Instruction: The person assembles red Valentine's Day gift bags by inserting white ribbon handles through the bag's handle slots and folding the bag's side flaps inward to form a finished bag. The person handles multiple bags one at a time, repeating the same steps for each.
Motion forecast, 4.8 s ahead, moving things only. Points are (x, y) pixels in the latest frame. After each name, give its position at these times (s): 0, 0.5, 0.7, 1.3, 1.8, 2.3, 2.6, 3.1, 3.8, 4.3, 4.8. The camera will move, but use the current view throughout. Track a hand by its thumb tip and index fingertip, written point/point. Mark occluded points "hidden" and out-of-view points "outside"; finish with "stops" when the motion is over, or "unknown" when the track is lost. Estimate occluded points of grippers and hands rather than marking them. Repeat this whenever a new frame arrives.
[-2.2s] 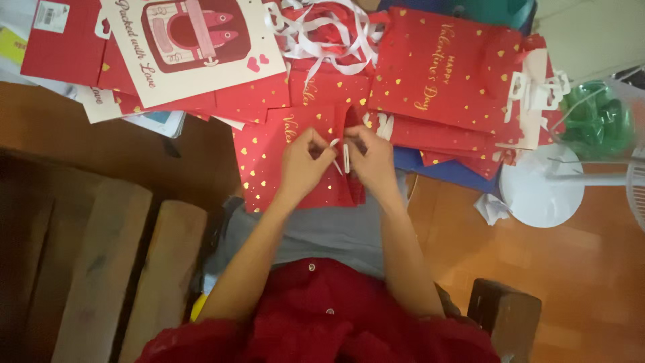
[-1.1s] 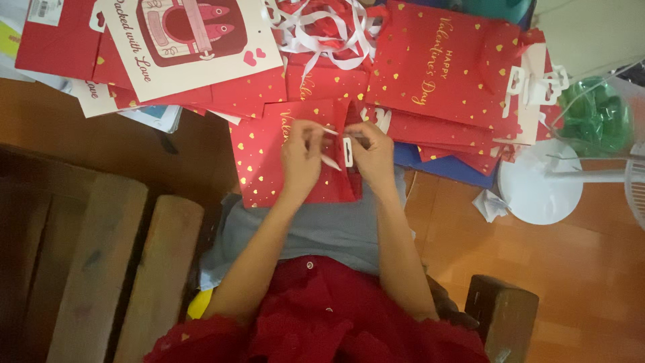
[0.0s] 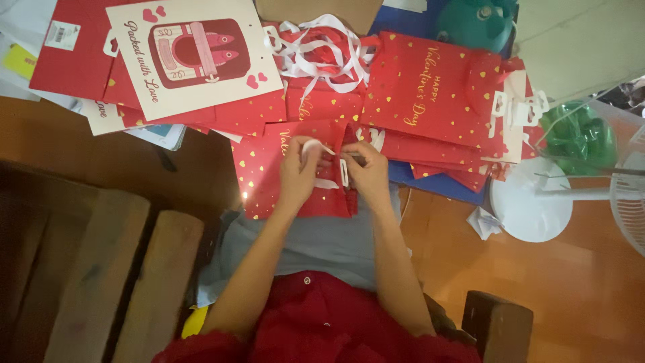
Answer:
white ribbon handle: (310, 150) (305, 154) (312, 161) (312, 161) (308, 160) (306, 158) (310, 160) (293, 164) (260, 158) (261, 160) (275, 167)
left hand: (321, 146)/(317, 142) (316, 141)/(318, 143) (330, 155)/(328, 149) (329, 154)/(330, 149) (326, 150)/(325, 149) (323, 148)/(321, 148) (329, 155)/(327, 147) (284, 126)/(272, 110) (335, 154)/(327, 156) (351, 170)/(336, 169) (345, 170)/(338, 169)
right hand: (342, 154)/(342, 151) (342, 156)/(341, 153) (345, 154)/(344, 152) (344, 152)/(343, 148) (342, 150)/(341, 147) (343, 149)/(341, 149) (343, 148)/(341, 147) (364, 138)/(349, 136) (352, 166)/(347, 154) (351, 169)/(351, 163) (358, 162)/(361, 156)

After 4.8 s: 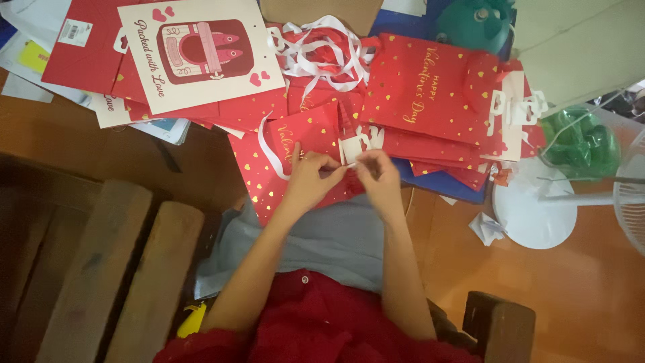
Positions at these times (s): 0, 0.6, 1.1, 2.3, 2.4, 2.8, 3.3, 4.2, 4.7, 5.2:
white ribbon handle: (277, 167) (324, 171) (340, 169) (360, 169) (360, 168) (363, 171) (354, 212) (360, 223) stops

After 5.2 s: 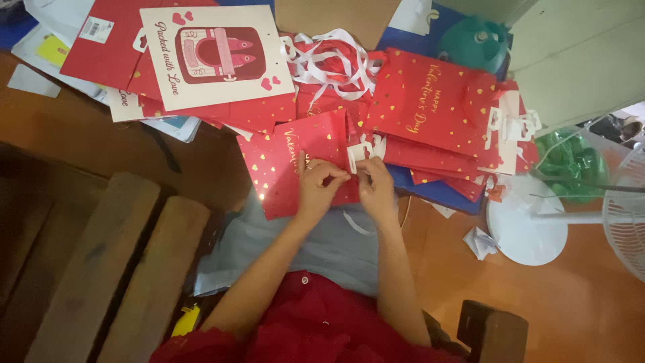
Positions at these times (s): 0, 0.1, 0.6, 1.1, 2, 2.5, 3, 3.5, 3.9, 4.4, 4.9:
red Valentine's gift bag with gold hearts: (300, 163) (301, 163) (299, 165) (299, 164) (286, 166) (314, 160) (302, 140) (299, 138) (295, 138) (295, 149) (300, 146)
white ribbon handle: (358, 227) (356, 226) (354, 227) (382, 42) (362, 99) stops
white ribbon handle: hidden hidden hidden hidden hidden hidden (345, 163) (334, 161) (328, 161) (318, 167) (317, 160)
left hand: (347, 175)/(344, 177) (348, 176)/(344, 177) (359, 183)/(341, 176) (342, 177)/(331, 176) (292, 161)/(298, 146) (270, 148)/(268, 151) (349, 148)/(349, 142) (333, 152)/(329, 153) (326, 154)/(322, 152) (316, 159)/(312, 159) (317, 150)/(315, 150)
right hand: (361, 173)/(359, 166) (362, 171)/(359, 166) (362, 180)/(360, 169) (402, 44)/(401, 37) (350, 170)/(329, 159) (377, 164)/(373, 172) (350, 159)/(352, 139) (367, 155)/(358, 148) (344, 151)/(346, 147) (332, 153)/(335, 149) (344, 156)/(340, 153)

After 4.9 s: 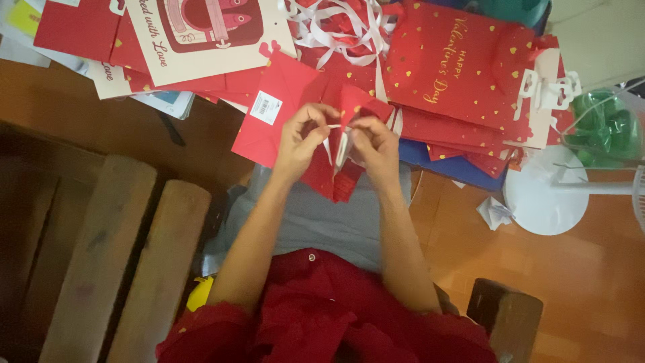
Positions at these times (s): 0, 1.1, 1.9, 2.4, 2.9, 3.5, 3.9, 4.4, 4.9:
white ribbon handle: (326, 142) (331, 132) (320, 122) (322, 114) (316, 122) (317, 130) (313, 127) (315, 127) (318, 131)
left hand: (326, 130)/(324, 131) (344, 133)/(343, 128) (332, 118)/(333, 122) (336, 121)/(340, 119) (343, 126)/(342, 127) (344, 131)/(346, 131) (344, 129)/(345, 129) (347, 131)/(347, 130) (343, 129)/(342, 132)

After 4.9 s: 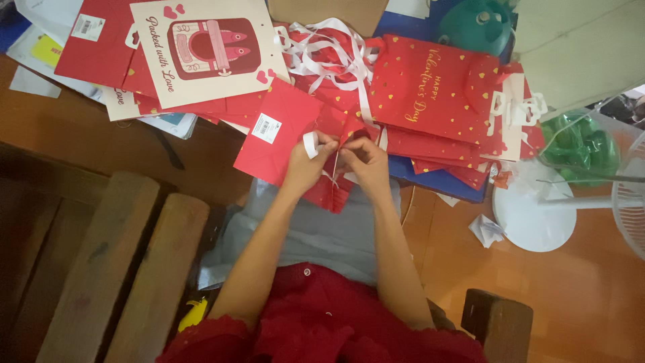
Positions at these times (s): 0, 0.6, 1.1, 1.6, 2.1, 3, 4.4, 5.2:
white ribbon handle: (310, 146) (296, 167) (256, 161) (258, 168) (258, 168) (266, 161) (343, 167) (346, 167)
left hand: (333, 144)/(332, 147) (299, 132)/(294, 119) (333, 166)/(321, 165) (343, 175)/(327, 168) (335, 172)/(326, 171) (331, 168)/(325, 169) stops
right hand: (344, 150)/(344, 150) (356, 141)/(346, 138) (350, 163)/(347, 150) (342, 176)/(339, 163) (341, 175)/(341, 160) (353, 162)/(350, 154) (337, 167)/(342, 160) (342, 163)/(345, 161)

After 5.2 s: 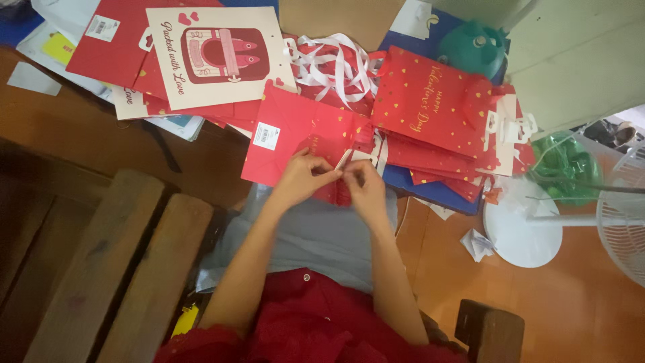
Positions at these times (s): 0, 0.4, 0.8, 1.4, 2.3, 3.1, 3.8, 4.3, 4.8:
white ribbon handle: (351, 175) (351, 172) (353, 171) (350, 189) (342, 199) (333, 215) (334, 222) stops

